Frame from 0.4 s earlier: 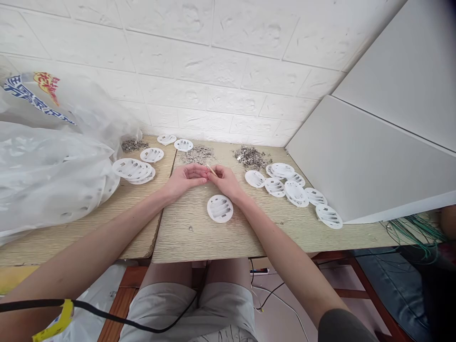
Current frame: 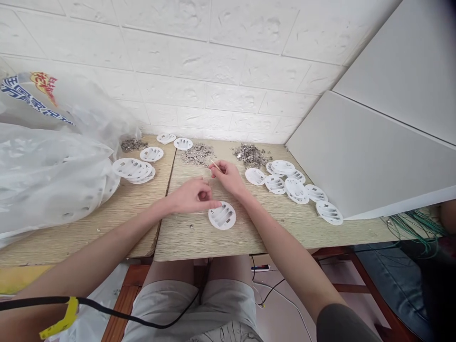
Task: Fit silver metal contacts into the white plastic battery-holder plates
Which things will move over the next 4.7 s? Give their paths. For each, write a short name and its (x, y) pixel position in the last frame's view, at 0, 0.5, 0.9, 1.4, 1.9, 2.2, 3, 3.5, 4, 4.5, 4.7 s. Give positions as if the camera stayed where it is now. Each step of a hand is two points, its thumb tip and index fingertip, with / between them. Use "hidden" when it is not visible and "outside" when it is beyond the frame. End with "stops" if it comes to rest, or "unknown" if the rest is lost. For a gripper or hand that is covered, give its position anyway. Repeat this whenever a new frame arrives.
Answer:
white round plastic battery-holder plate: (222, 216) (206, 176) (209, 169) (208, 170) (204, 171) (200, 177) (201, 200) (203, 202) (209, 183) (208, 178) (208, 179)
thin wooden stick: (217, 167) (219, 166) (223, 172) (219, 178) (215, 182) (225, 174) (221, 171) (242, 155) (248, 160) (243, 156) (238, 156)
left hand: (219, 204)/(208, 204) (208, 171)/(203, 171) (200, 169)/(198, 169) (197, 167)/(199, 167) (194, 165)/(196, 164) (195, 172)/(196, 170) (197, 194)/(200, 196) (197, 195)/(199, 196) (208, 180)/(206, 177) (206, 172)/(206, 171) (208, 173)/(207, 171)
right hand: (211, 168)/(209, 169) (205, 172)/(206, 170) (211, 172)/(216, 168) (216, 174)/(212, 170) (201, 178)/(207, 173) (212, 166)/(212, 165) (217, 165)/(214, 166) (244, 158)/(240, 158) (250, 163)/(246, 168) (235, 158)/(237, 161) (229, 163)/(229, 162)

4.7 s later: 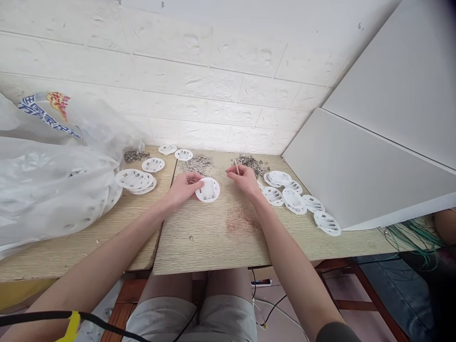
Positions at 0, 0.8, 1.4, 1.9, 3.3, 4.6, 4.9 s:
white round plastic battery-holder plate: (207, 190) (207, 195) (209, 195) (207, 194) (207, 190) (210, 185) (203, 179)
thin wooden stick: (237, 167) (226, 169) (220, 172) (223, 170) (225, 169) (230, 170) (224, 172)
small silver metal contact: (227, 171) (220, 176) (211, 178) (213, 179) (214, 178) (217, 172) (211, 177)
right hand: (228, 174)/(228, 173) (220, 179)/(220, 176) (212, 182)/(211, 175) (214, 180)/(213, 176) (215, 178)/(212, 175) (217, 175)/(216, 172) (211, 180)/(210, 177)

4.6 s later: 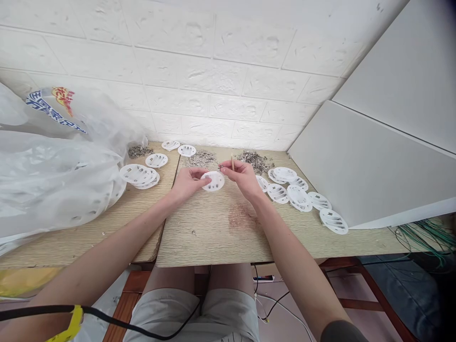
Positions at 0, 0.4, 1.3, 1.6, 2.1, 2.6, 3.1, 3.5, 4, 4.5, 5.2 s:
white round plastic battery-holder plate: (212, 181) (206, 174) (205, 179) (205, 174) (211, 181) (211, 184) (212, 186) (211, 186) (210, 186) (212, 188) (209, 185)
thin wooden stick: (233, 165) (227, 167) (220, 172) (238, 161) (225, 171) (223, 172) (222, 173) (221, 174) (221, 175) (221, 169) (223, 167)
small silver metal contact: (220, 167) (214, 172) (209, 177) (224, 163) hidden hidden hidden hidden hidden hidden hidden
left hand: (214, 180)/(212, 175) (205, 171)/(207, 173) (204, 171)/(210, 177) (203, 171)/(207, 174) (215, 180)/(216, 173) (216, 173)/(213, 175) stops
right hand: (220, 170)/(219, 167) (214, 175)/(213, 172) (209, 179)/(213, 182) (221, 166)/(221, 166) (216, 172)/(213, 172) (216, 174)/(215, 175) (214, 176)/(214, 178) (214, 177)/(214, 180) (214, 176)/(216, 179) (211, 178)/(215, 174) (213, 174)/(216, 172)

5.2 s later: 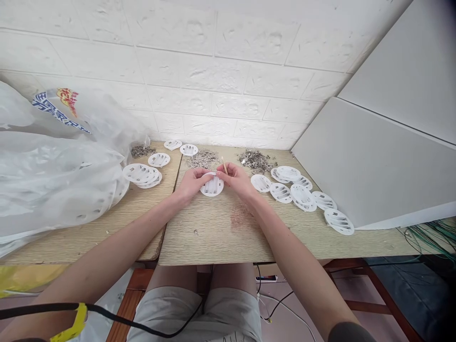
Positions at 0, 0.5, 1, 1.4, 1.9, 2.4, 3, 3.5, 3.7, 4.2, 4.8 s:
white round plastic battery-holder plate: (212, 184) (211, 184) (213, 177) (209, 169) (210, 177) stops
thin wooden stick: (225, 166) (223, 170) (227, 166) (218, 167) (218, 176) (221, 174) (217, 176) stops
left hand: (218, 175)/(216, 176) (216, 177)/(215, 176) (216, 175)/(217, 170) (207, 160)/(212, 164) (211, 163)/(213, 167) (212, 162)/(214, 168) (214, 165)/(212, 169) (217, 167)/(214, 169) (213, 162)/(214, 169) (212, 165)/(215, 171) (216, 168)/(213, 170)
right hand: (215, 173)/(218, 172) (215, 174)/(217, 176) (218, 171)/(220, 172) (219, 168)/(215, 173) (216, 177)/(215, 179) (220, 175)/(215, 176) (219, 176)/(218, 179) (218, 177)/(216, 179) (218, 177)/(216, 178) (220, 176)/(219, 179) (219, 177)/(219, 182)

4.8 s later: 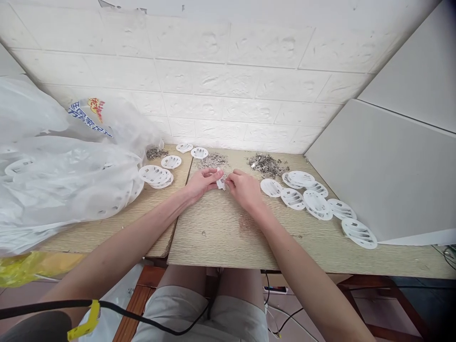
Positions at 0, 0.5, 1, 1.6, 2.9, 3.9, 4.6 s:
white round plastic battery-holder plate: (221, 181) (222, 182) (221, 180) (221, 181) (221, 182) (218, 175) (215, 172)
thin wooden stick: (227, 181) (227, 180) (229, 177) (227, 179) (227, 181) (230, 180) (240, 173)
left hand: (225, 171)/(222, 173) (226, 172)/(224, 174) (223, 168)/(223, 175) (226, 171)/(224, 175) (225, 171)/(221, 174) (219, 162)/(220, 170) (214, 164)/(215, 166)
right hand: (228, 180)/(228, 185) (228, 180)/(227, 185) (230, 178)/(228, 180) (228, 179)/(227, 184) (228, 181)/(228, 187) (226, 185)/(226, 183) (237, 175)/(236, 179)

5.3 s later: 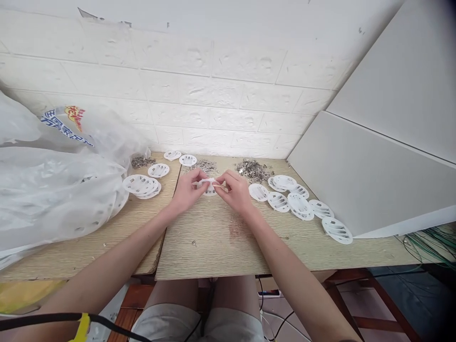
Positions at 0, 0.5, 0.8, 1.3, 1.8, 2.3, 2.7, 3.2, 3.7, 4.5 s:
white round plastic battery-holder plate: (207, 184) (210, 184) (210, 194) (211, 202) (211, 205) (212, 193) (210, 188) (165, 162) (160, 170) (163, 168)
thin wooden stick: (220, 186) (219, 188) (219, 184) (219, 185) (216, 190) (221, 181) (222, 179) (239, 178) (236, 182) (261, 171)
left hand: (211, 182)/(206, 183) (208, 183)/(208, 186) (212, 184)/(211, 185) (215, 196)/(211, 199) (213, 196)/(208, 199) (219, 197)/(216, 185) (216, 199)/(220, 179) (172, 166)/(168, 156) (161, 175)/(165, 166) (171, 160)/(177, 162)
right hand: (214, 183)/(216, 186) (213, 183)/(211, 182) (212, 184)/(214, 187) (216, 199)/(223, 200) (217, 199)/(221, 200) (215, 188)/(219, 189) (214, 180)/(214, 180) (237, 181)/(237, 186) (236, 184)/(232, 187) (264, 185)/(258, 184)

